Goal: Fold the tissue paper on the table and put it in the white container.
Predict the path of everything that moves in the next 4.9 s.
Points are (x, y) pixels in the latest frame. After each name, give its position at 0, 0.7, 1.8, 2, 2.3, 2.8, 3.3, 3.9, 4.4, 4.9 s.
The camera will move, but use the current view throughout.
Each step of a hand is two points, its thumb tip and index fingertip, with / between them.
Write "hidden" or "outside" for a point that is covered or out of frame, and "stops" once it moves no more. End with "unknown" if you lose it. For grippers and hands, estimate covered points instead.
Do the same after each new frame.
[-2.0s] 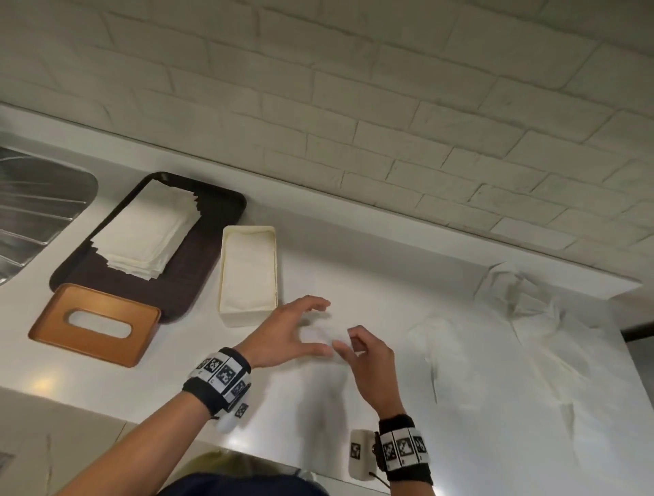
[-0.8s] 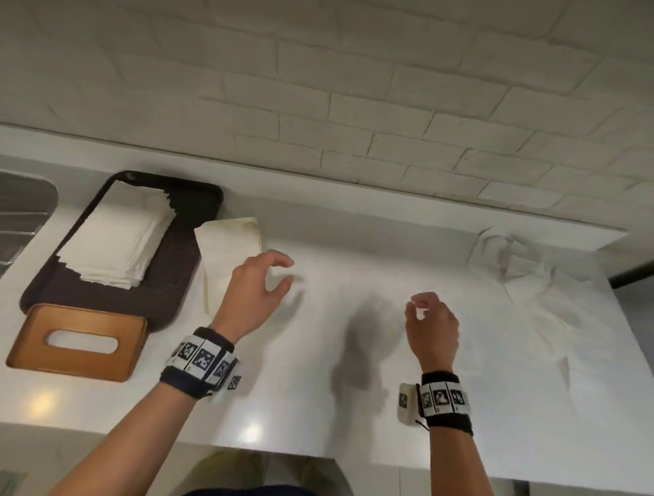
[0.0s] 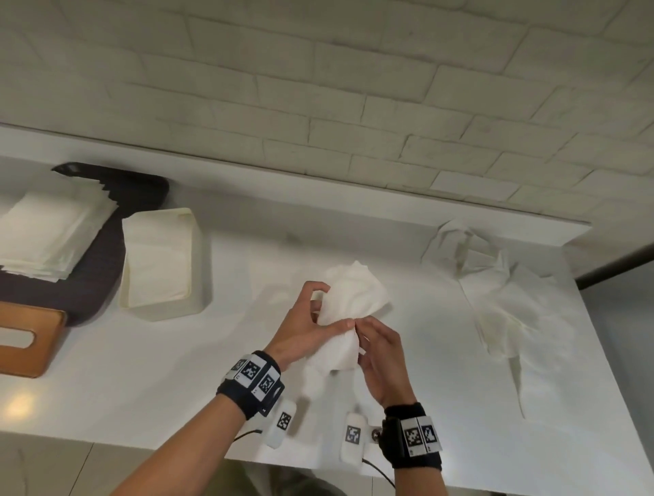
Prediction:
white tissue paper: (345, 310) (295, 341) (271, 321) (220, 269) (141, 238) (154, 250) (155, 254) (169, 266) (160, 275) (165, 261)
left hand: (356, 323)/(331, 288) (287, 327)/(272, 322) (257, 303)/(255, 293) (208, 256)/(201, 246) (121, 204)/(109, 189) (136, 224)/(129, 213) (135, 220)/(133, 203) (177, 259)/(188, 229) (175, 249)/(184, 222) (342, 311)/(349, 308)
right hand: (356, 326)/(350, 335) (366, 333)/(366, 302) (285, 317)/(313, 287) (224, 291)/(257, 261) (164, 259)/(161, 252) (156, 259)/(164, 250) (162, 268)/(152, 252) (107, 308)/(131, 306) (147, 292)/(158, 290) (427, 335)/(421, 335)

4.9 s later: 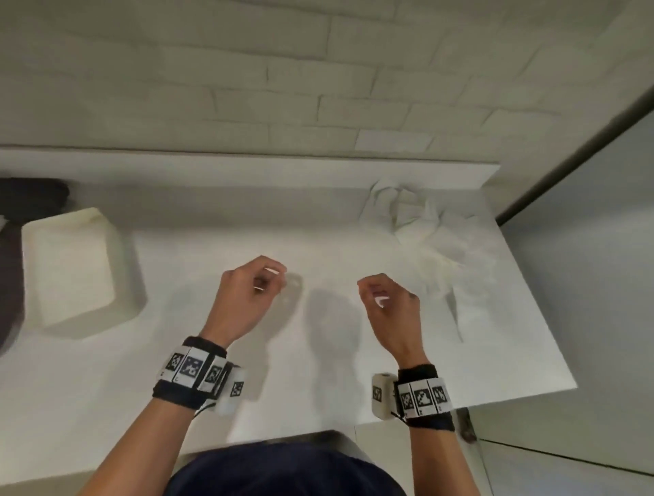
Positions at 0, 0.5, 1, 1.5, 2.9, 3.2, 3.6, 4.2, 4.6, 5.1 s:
white tissue paper: hidden (394, 249) (365, 248) (337, 230) (345, 257) (360, 239) (350, 237) (331, 224) (235, 209) (36, 235)
left hand: (280, 282)/(286, 276) (345, 287)/(345, 287) (351, 251)/(343, 242) (333, 214)/(324, 205) (339, 230)/(335, 229) (322, 220)/(326, 232) (323, 218)/(332, 226) (321, 203)/(312, 201) (205, 181)/(212, 185) (7, 197)/outside
right hand: (365, 288)/(360, 288) (404, 294)/(414, 272) (398, 258)/(390, 243) (399, 242)/(403, 238) (392, 193)/(397, 195) (398, 204)/(396, 203) (364, 199)/(365, 205) (345, 192)/(348, 203) (246, 217)/(253, 201) (92, 267)/(88, 245)

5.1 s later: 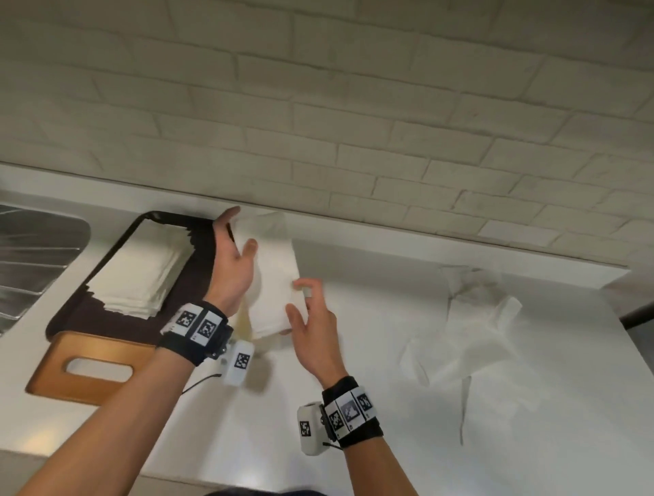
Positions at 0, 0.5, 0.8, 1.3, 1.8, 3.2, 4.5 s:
white tissue paper: (269, 274) (245, 306) (252, 301) stops
white tissue paper: (431, 358) (431, 358) (431, 358) (431, 358) (453, 338) (429, 319) (435, 324)
left hand: (253, 244)/(243, 210) (259, 308)/(265, 275) (268, 314)/(267, 267) (420, 359)/(407, 341) (440, 315)/(439, 322) (419, 298)/(410, 307) (417, 295)/(408, 288)
right hand: (294, 305)/(296, 288) (259, 320)/(257, 311) (374, 326)/(361, 310) (436, 349)/(436, 337) (450, 356)/(450, 342) (461, 324)/(488, 324) (430, 344)/(434, 327)

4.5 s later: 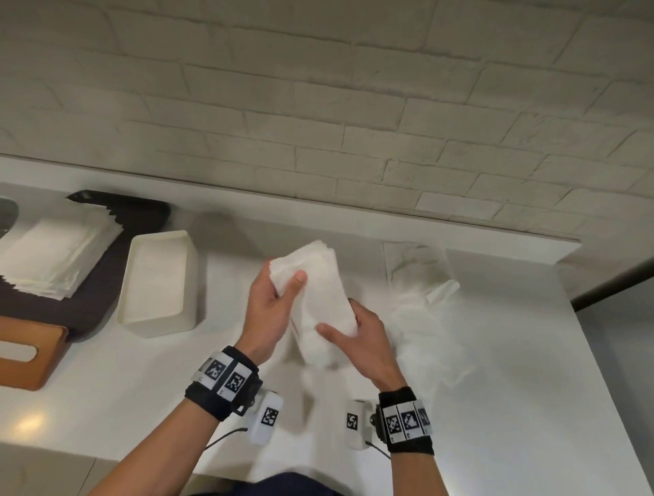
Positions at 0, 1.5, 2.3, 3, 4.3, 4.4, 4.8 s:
white tissue paper: (315, 302) (184, 261) (168, 285) (155, 278) stops
white tissue paper: (421, 368) (421, 368) (421, 368) (407, 360) (402, 323) (401, 326) (385, 304)
left hand: (300, 272)/(295, 264) (159, 220)/(167, 206) (173, 296)/(175, 241) (395, 362)/(379, 355) (377, 311)/(397, 316) (381, 306)/(396, 315) (379, 282)/(376, 298)
right hand: (320, 323)/(331, 305) (186, 294)/(178, 286) (243, 298)/(235, 297) (400, 372)/(405, 360) (429, 326)/(437, 320) (421, 345)/(430, 339) (461, 354)/(442, 356)

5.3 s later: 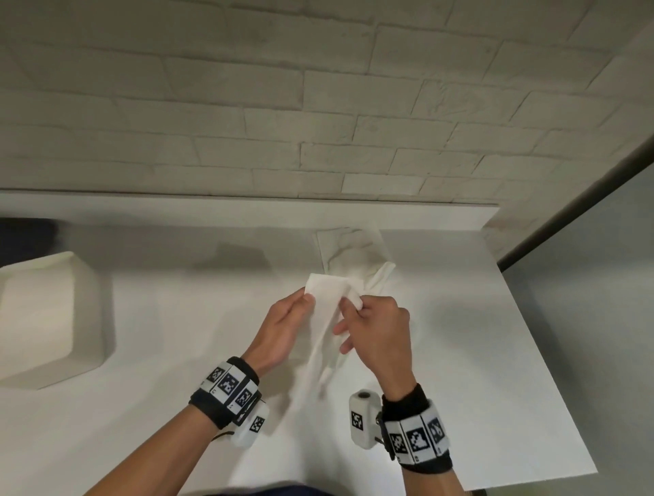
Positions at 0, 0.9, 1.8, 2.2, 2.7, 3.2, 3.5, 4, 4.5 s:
white tissue paper: (323, 322) (289, 313) (213, 331) (56, 303) (33, 315) stops
white tissue paper: hidden (356, 259) (356, 259) (356, 259) (356, 259) (356, 259) (351, 256) (309, 331) (273, 318)
left hand: (306, 296)/(326, 300) (289, 290)/(284, 288) (184, 296)/(196, 299) (18, 266)/(10, 255) (5, 299)/(7, 270) (94, 302)/(82, 268) (220, 334)/(219, 323) (284, 329)/(266, 315) (251, 295)/(240, 315)
right hand: (348, 300)/(345, 323) (369, 337)/(390, 326) (230, 320)/(250, 286) (68, 334)/(87, 294) (29, 343)/(36, 330) (258, 282)/(272, 268) (332, 294)/(336, 272) (318, 342)/(323, 322) (330, 291)/(339, 292)

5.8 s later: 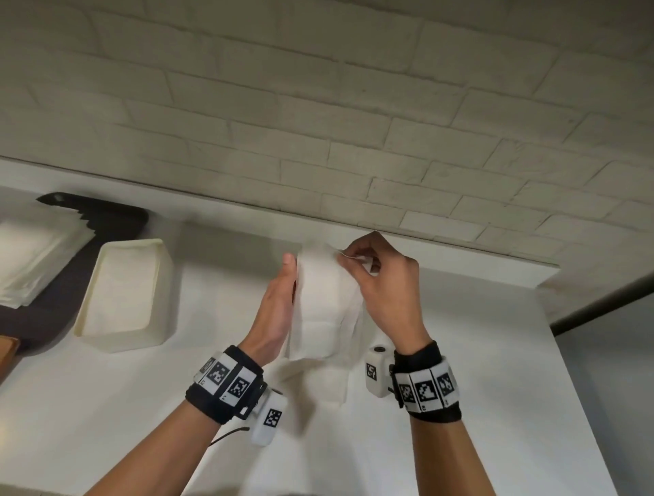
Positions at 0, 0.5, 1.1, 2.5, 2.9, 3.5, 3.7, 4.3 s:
white tissue paper: (323, 302) (236, 293) (100, 282) (117, 288) stops
white tissue paper: hidden (345, 353) (345, 353) (329, 341) (275, 350) (284, 309) (252, 310) (274, 312)
left hand: (295, 257)/(322, 262) (219, 257)/(234, 264) (90, 251)/(72, 225) (310, 353)/(300, 332) (278, 325)/(266, 339) (260, 305)/(266, 306) (237, 288)/(239, 287) (226, 266)/(256, 271)
right hand: (341, 258)/(350, 257) (250, 286)/(256, 282) (128, 312)/(123, 301) (334, 348)/(347, 341) (356, 335)/(357, 311) (339, 279)/(327, 263) (341, 313)/(333, 290) (253, 323)/(261, 273)

